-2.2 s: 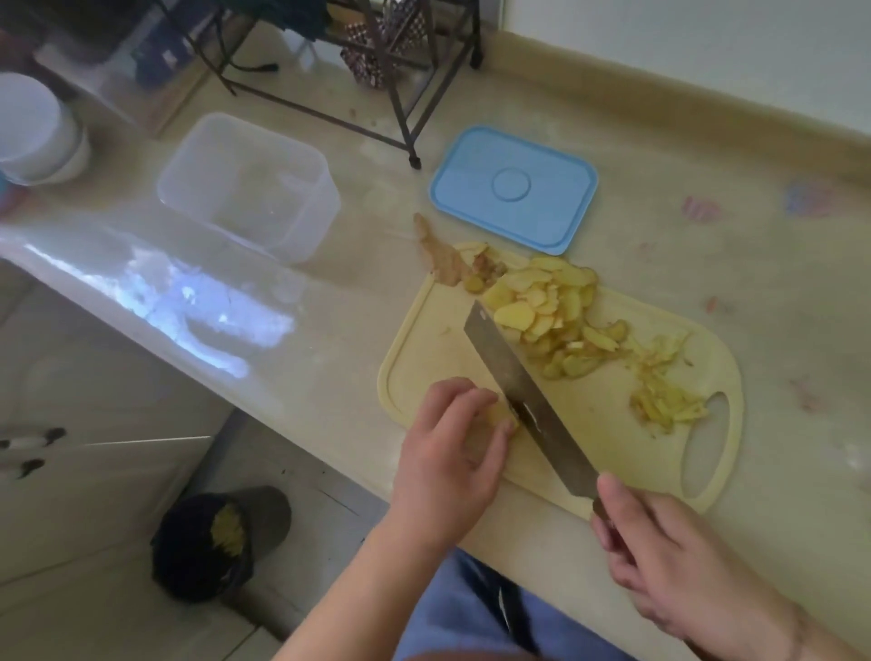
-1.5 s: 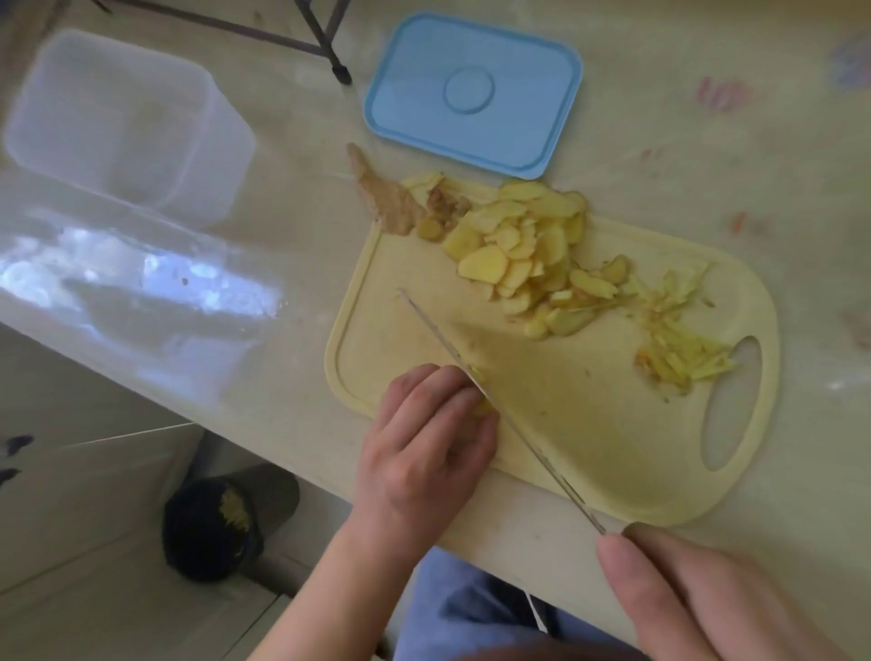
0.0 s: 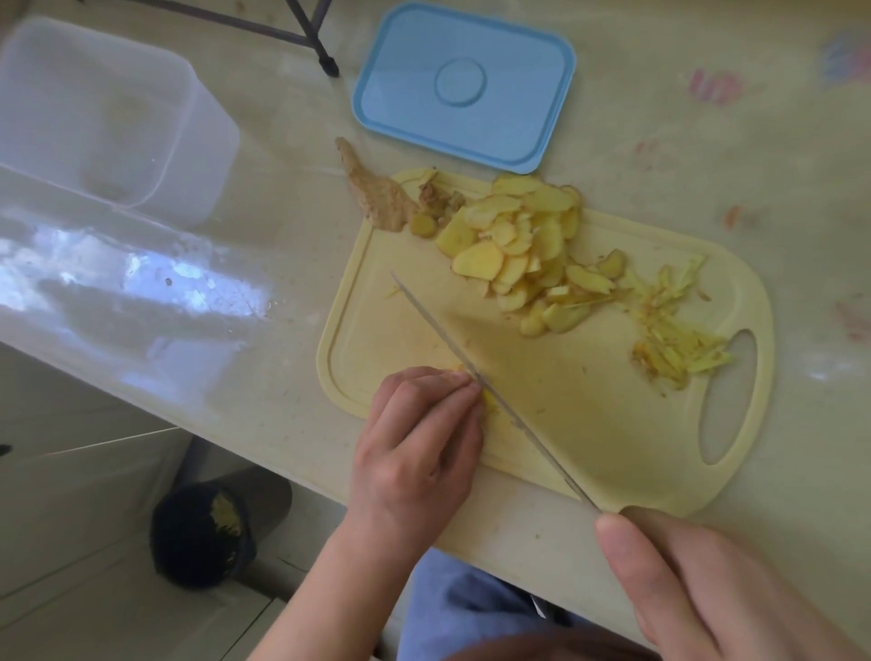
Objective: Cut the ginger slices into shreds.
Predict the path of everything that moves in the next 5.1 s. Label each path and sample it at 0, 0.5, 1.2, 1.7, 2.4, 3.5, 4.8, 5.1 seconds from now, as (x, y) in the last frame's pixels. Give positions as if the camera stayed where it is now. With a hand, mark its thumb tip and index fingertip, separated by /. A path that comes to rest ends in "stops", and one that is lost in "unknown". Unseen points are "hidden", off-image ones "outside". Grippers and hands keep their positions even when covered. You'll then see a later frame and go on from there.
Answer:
steel cleaver with wooden handle: (512, 412) (507, 407) (499, 407) (490, 405) (486, 397) (479, 388) (485, 406) (479, 401)
small batch of ginger slices and shreds: (486, 397) (486, 396) (486, 396) (480, 385) (471, 379) (486, 383) stops
right hand: (624, 506)/(603, 564) (607, 493)/(605, 555) (560, 464)/(592, 534) (582, 496)/(590, 558) (573, 492)/(584, 553) (568, 485)/(584, 530) (589, 511)/(587, 564) (563, 489)/(580, 567)

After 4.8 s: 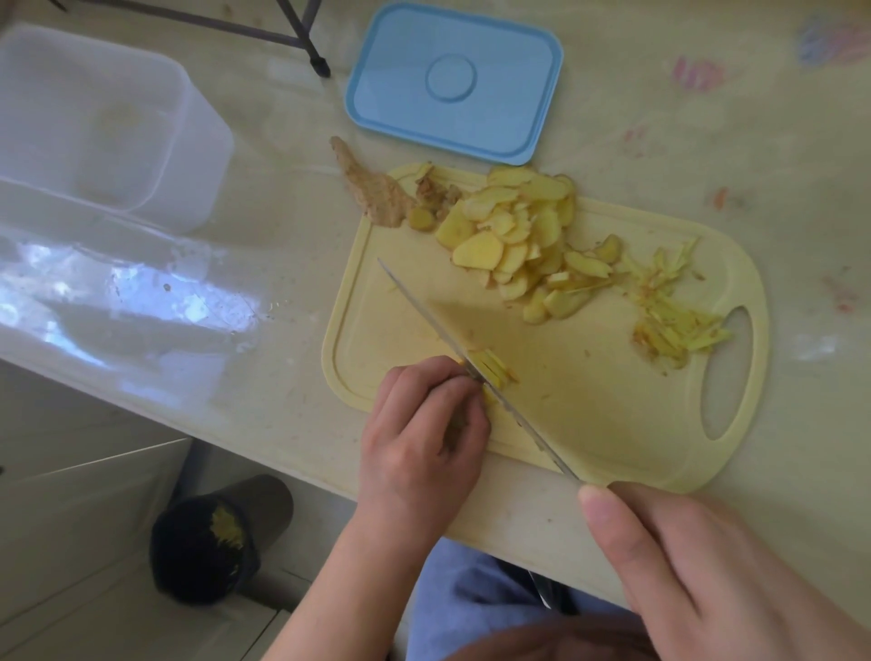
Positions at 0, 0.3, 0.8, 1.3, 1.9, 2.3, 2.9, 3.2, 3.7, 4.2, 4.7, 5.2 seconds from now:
steel cleaver with wooden handle: (495, 390) (488, 385) (486, 393) (489, 392) (491, 392) (490, 396) (480, 380) (483, 368) (484, 391) (471, 375) (479, 393) (482, 382)
small batch of ginger slices and shreds: (490, 371) (488, 372) (486, 372) (483, 372) (485, 371) (482, 370) (482, 372) (480, 389) (492, 376) (492, 370) (496, 366) (499, 366)
right hand: (606, 481)/(603, 539) (578, 463)/(596, 542) (604, 496)/(594, 550) (599, 506)/(631, 565) (599, 487)/(623, 547) (597, 493)/(617, 558) (566, 468)/(603, 537) (584, 453)/(616, 532) (590, 505)/(631, 561) (573, 467)/(614, 535) (591, 506)/(585, 533) (593, 496)/(584, 518)

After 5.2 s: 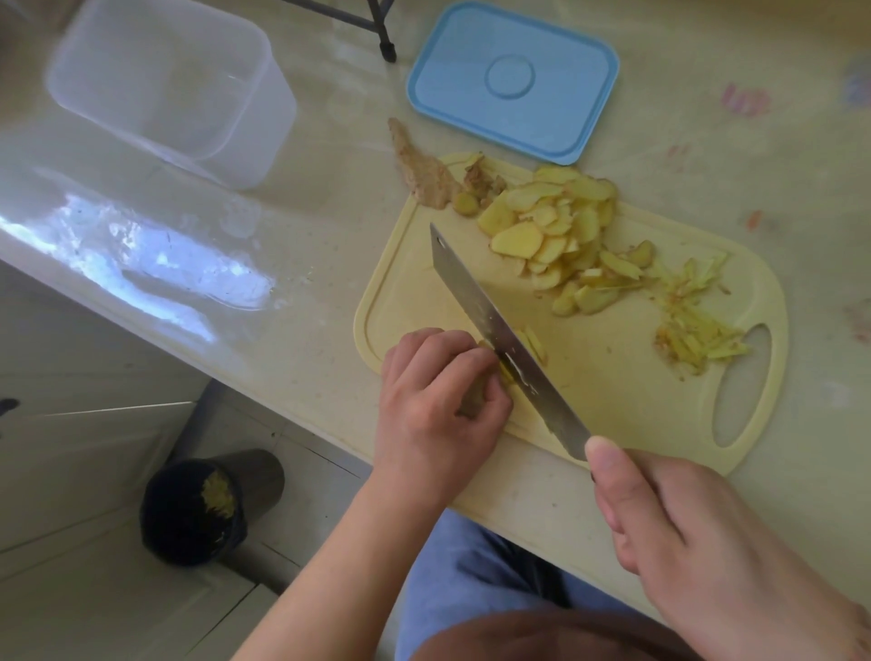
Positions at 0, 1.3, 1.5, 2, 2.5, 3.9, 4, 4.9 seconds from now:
steel cleaver with wooden handle: (514, 354) (508, 360) (506, 361) (471, 323) (501, 350) (518, 357) (517, 356) (527, 369)
small batch of ginger slices and shreds: (523, 352) (517, 343) (517, 344) (514, 343) (525, 350) (498, 378) (500, 379) (524, 332)
left hand: (479, 364)/(485, 360) (472, 363)/(475, 371) (473, 362)/(476, 368) (474, 361)/(478, 367) (475, 367)/(476, 373) (496, 368)/(484, 364) (497, 368)/(485, 364) (488, 364)/(489, 369)
right hand: (615, 460)/(594, 495) (611, 474)/(605, 502) (610, 473)/(598, 500) (543, 394)/(580, 489) (593, 454)/(599, 501) (616, 454)/(632, 490) (619, 455)/(625, 488) (626, 460)/(651, 501)

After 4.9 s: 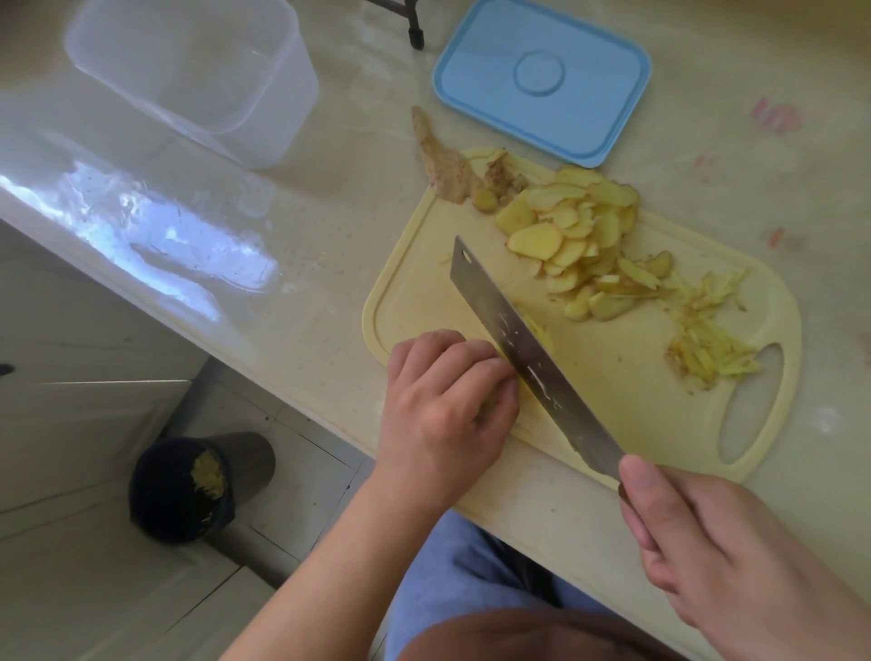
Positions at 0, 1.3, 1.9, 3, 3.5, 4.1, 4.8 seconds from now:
steel cleaver with wooden handle: (539, 372) (515, 365) (509, 357) (479, 341) (492, 368) (536, 368) (664, 431)
small batch of ginger slices and shreds: (536, 334) (534, 341) (535, 341) (530, 343) (528, 346) (570, 346) (628, 365)
left hand: (497, 363)/(498, 369) (489, 378)/(485, 379) (484, 375)/(482, 379) (481, 373)/(481, 387) (476, 378)/(477, 390) (436, 371)/(437, 340) (448, 377)/(453, 339)
right hand: (638, 472)/(654, 513) (610, 467)/(612, 515) (609, 469)/(608, 501) (565, 429)/(598, 508) (586, 461)/(601, 523) (625, 452)/(621, 534) (756, 505)/(786, 605)

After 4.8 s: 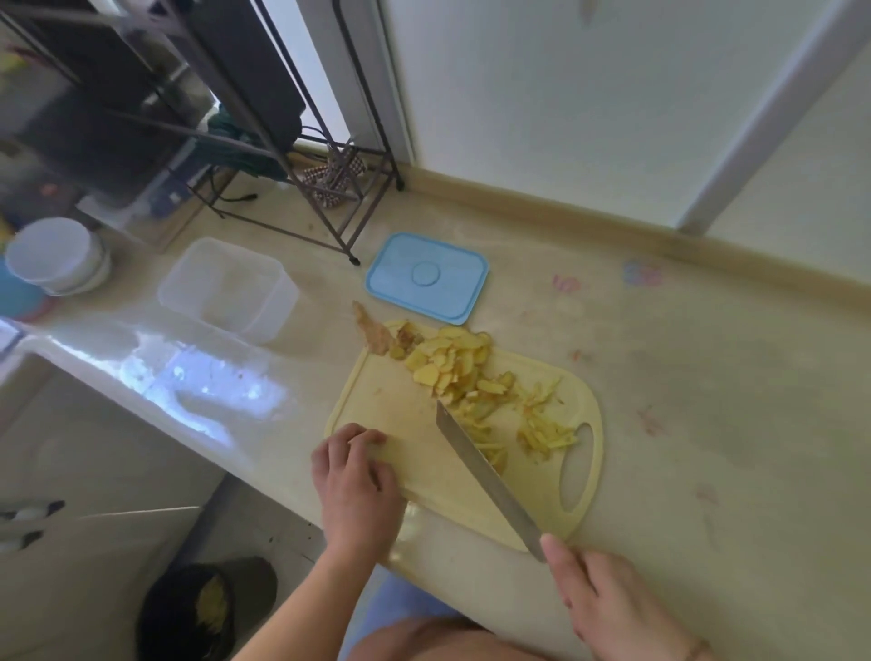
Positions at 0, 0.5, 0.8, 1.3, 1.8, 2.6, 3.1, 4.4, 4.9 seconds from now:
steel cleaver with wooden handle: (494, 487) (509, 504) (468, 484) (495, 476) (543, 463) (585, 431) (585, 434) (487, 432) (581, 422)
small batch of ginger slices and shreds: (485, 447) (484, 441) (484, 441) (490, 445) (550, 434) (523, 441) stops
oval ginger slice: (426, 375) (426, 375) (426, 375) (426, 375) (426, 375) (426, 375) (426, 375) (426, 375) (412, 414)
left hand: (376, 468)/(383, 442) (501, 402)/(516, 374) (487, 404)/(510, 379) (466, 378)/(485, 371) (462, 388)/(485, 375) (439, 333)/(443, 311) (478, 347)/(452, 342) (380, 447)/(361, 470) (416, 390)/(422, 371)
right hand: (544, 527)/(573, 595) (573, 554)/(606, 612) (516, 532)/(536, 585) (546, 518)/(565, 588) (585, 505)/(606, 575) (632, 472)/(633, 556) (634, 490)/(636, 563) (517, 489)/(536, 563) (600, 512)/(627, 578)

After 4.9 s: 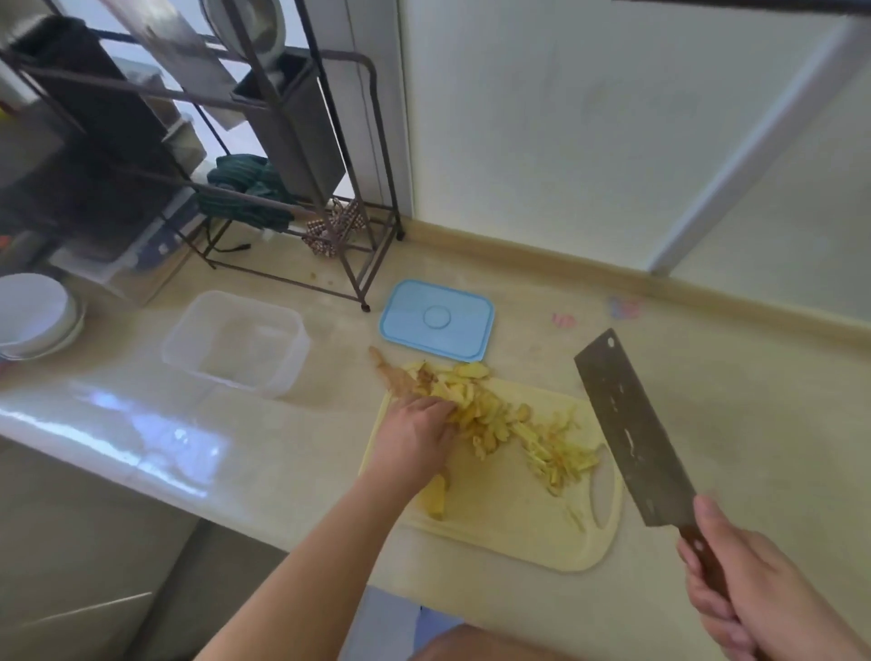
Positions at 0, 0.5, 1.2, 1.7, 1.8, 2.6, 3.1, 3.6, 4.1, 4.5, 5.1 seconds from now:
steel cleaver with wooden handle: (642, 443) (587, 445) (586, 460) (578, 456) (582, 456) (565, 467) (566, 469) (564, 467) (568, 463) (563, 463) (551, 470)
oval ginger slice: (443, 454) (437, 497) (437, 495) (437, 495) (437, 495) (437, 495) (437, 495) (437, 495) (437, 495) (451, 484) (422, 482)
broad ginger slice: (437, 397) (437, 397) (430, 403) (425, 407) (424, 408) (434, 485) (434, 487) (414, 480) (413, 482) (420, 483) (432, 484)
left hand: (447, 430)/(451, 411) (430, 489)/(429, 475) (436, 398)/(428, 387) (432, 406)/(435, 400) (425, 412)/(424, 404) (449, 486)/(428, 478) (443, 498)/(427, 486) (421, 488)/(411, 459) (416, 488)/(410, 469) (460, 530)/(450, 492) (428, 477)/(419, 465)
right hand: (699, 516)/(697, 575) (638, 501)/(652, 563) (633, 528)/(657, 594) (627, 530)/(647, 585) (626, 526)/(649, 584) (609, 524)/(634, 587) (611, 516)/(635, 593) (608, 523)/(632, 588) (610, 521)/(634, 585) (606, 520)/(627, 587) (600, 523)/(616, 599)

